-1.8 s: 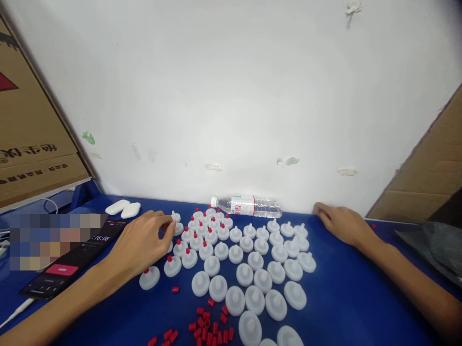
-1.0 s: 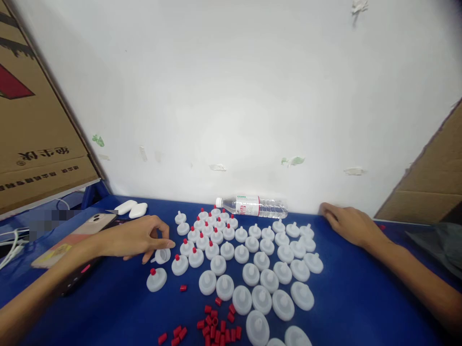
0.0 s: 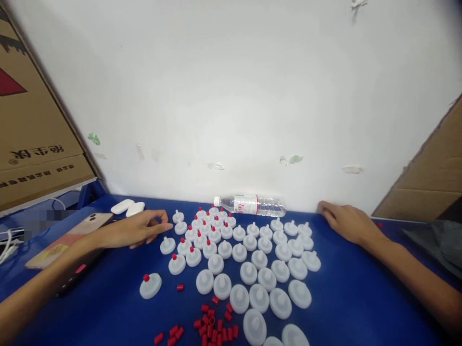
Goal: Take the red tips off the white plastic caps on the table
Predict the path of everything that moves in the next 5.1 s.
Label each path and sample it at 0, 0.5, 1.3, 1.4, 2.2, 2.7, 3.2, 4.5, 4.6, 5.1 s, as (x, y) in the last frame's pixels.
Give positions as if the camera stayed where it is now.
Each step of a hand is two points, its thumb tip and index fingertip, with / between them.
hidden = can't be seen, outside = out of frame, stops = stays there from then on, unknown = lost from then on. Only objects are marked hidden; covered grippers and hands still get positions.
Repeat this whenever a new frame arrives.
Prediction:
white plastic cap: (150, 285) (146, 281) (156, 224) (158, 223) hidden hidden hidden hidden (190, 265) hidden
small red tip: (146, 278) (154, 264) (163, 216) (164, 210) hidden hidden (197, 273) (204, 276) (207, 280) (201, 280)
left hand: (172, 234)/(160, 232) (152, 276)/(155, 281) (169, 204)/(158, 228) (168, 202)/(155, 227) (191, 285)/(191, 312) (189, 266)/(206, 240) (184, 268)/(195, 284) (193, 279)/(221, 263) (189, 271)/(219, 271) (197, 279)/(203, 288)

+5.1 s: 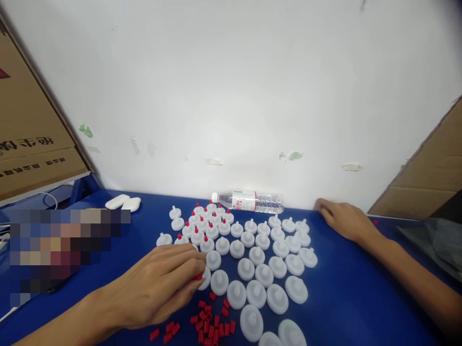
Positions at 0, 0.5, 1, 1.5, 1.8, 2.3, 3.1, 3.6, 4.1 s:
small red tip: (199, 277) (198, 271) (199, 276) (191, 275) (188, 269) (193, 274) hidden hidden hidden
left hand: (194, 274)/(201, 284) (190, 267)/(205, 279) (190, 269)/(205, 278) (187, 268)/(191, 283) (191, 268)/(186, 288) (183, 274)/(183, 297) (204, 292)/(194, 303) (174, 288)/(166, 307) (174, 236)/(179, 247)

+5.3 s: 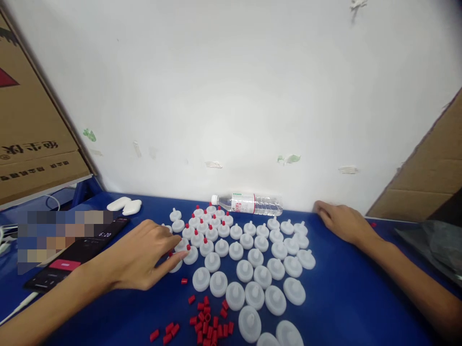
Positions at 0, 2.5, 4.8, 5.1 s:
white plastic cap: (175, 263) (329, 268) (321, 305) (321, 305)
white plastic cap: (191, 256) (191, 251) (324, 262) (323, 261)
left hand: (184, 250)/(163, 262) (190, 253)/(198, 258) unknown
right hand: (313, 215)/(319, 215) (318, 266)/(321, 266) (318, 256)/(320, 257) (320, 255)/(322, 257)

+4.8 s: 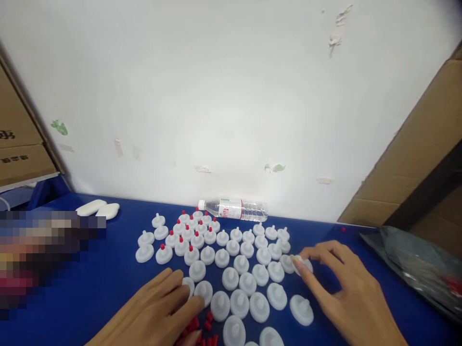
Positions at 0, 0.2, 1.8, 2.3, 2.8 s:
white plastic cap: (303, 265) (302, 265) (298, 282) stops
white plastic cap: (191, 257) (191, 255) hidden hidden (323, 251)

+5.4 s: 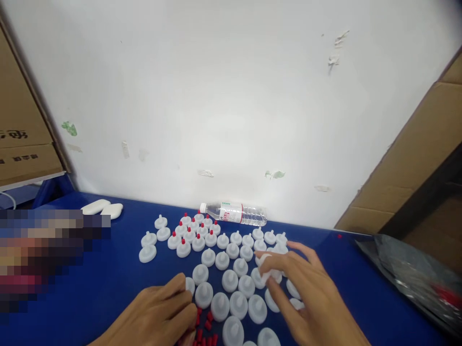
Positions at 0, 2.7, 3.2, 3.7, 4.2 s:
white plastic cap: (269, 267) (215, 276) stops
white plastic cap: (183, 249) (286, 219) hidden hidden hidden
right hand: (273, 274)/(262, 273) (282, 217)/(281, 217) (292, 231)/(302, 241) (289, 234)/(299, 236) (291, 215)/(292, 229)

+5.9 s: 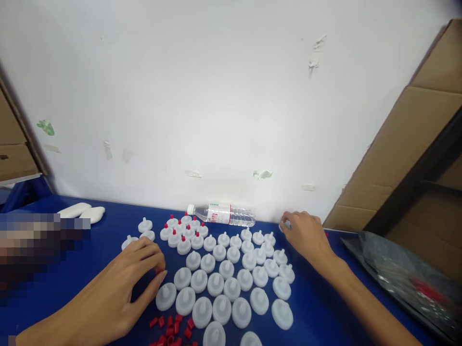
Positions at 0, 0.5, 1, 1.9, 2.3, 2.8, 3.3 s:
white plastic cap: (183, 247) (183, 247) (183, 247) (187, 309) (178, 306) (255, 218) (282, 228)
left hand: (164, 273)/(161, 276) (161, 259)/(170, 255) (162, 264)/(180, 242) unknown
right hand: (279, 225)/(284, 223) (278, 232)/(287, 232) (282, 216)/(289, 229) (164, 319)/(187, 305) (160, 317)/(182, 306) (253, 217)/(247, 216) (277, 224)/(280, 225)

